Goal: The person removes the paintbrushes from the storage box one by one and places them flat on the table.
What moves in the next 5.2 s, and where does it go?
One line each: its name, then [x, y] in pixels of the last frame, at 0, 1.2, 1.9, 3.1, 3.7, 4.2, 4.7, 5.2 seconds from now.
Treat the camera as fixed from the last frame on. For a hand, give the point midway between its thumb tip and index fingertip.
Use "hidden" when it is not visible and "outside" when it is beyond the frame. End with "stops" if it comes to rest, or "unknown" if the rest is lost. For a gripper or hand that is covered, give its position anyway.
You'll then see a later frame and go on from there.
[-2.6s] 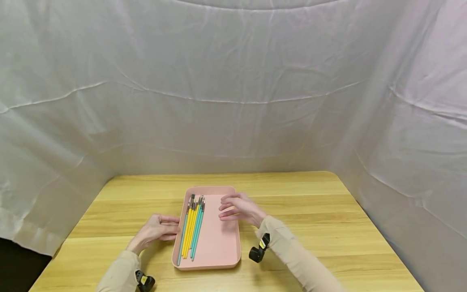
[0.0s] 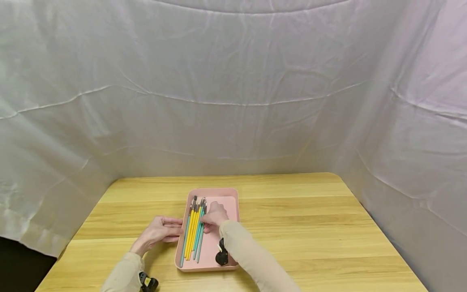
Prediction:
teal paintbrush: [202, 231] [204, 231] [207, 229] [223, 225] [236, 225] [247, 228] [252, 230] [253, 232]
right hand: [204, 221] [205, 222] [208, 220] [222, 212] [234, 214] [245, 217] [249, 220] [251, 223]

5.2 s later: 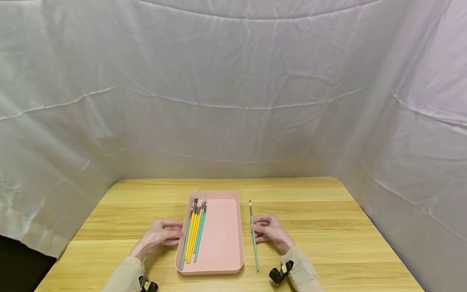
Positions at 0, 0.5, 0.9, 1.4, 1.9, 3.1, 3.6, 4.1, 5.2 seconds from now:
right hand: [252, 226] [252, 228] [251, 230] [252, 231] [251, 231] [246, 223] [238, 221] [226, 218] unknown

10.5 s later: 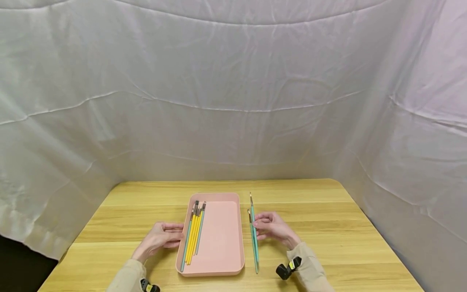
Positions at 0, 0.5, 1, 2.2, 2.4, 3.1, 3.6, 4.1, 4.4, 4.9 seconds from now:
teal paintbrush: [255, 229] [260, 231] [259, 234] [258, 236] stops
right hand: [254, 225] [258, 228] [259, 230] [258, 231] [258, 231] [257, 229] [251, 222] [244, 218] [237, 217] [228, 216]

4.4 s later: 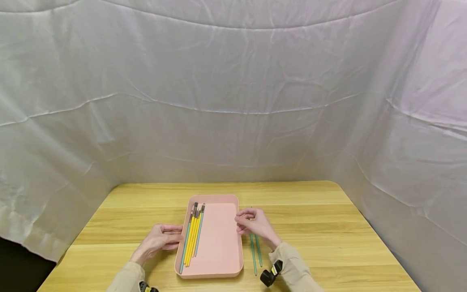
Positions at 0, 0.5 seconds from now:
right hand: [236, 218] [227, 218]

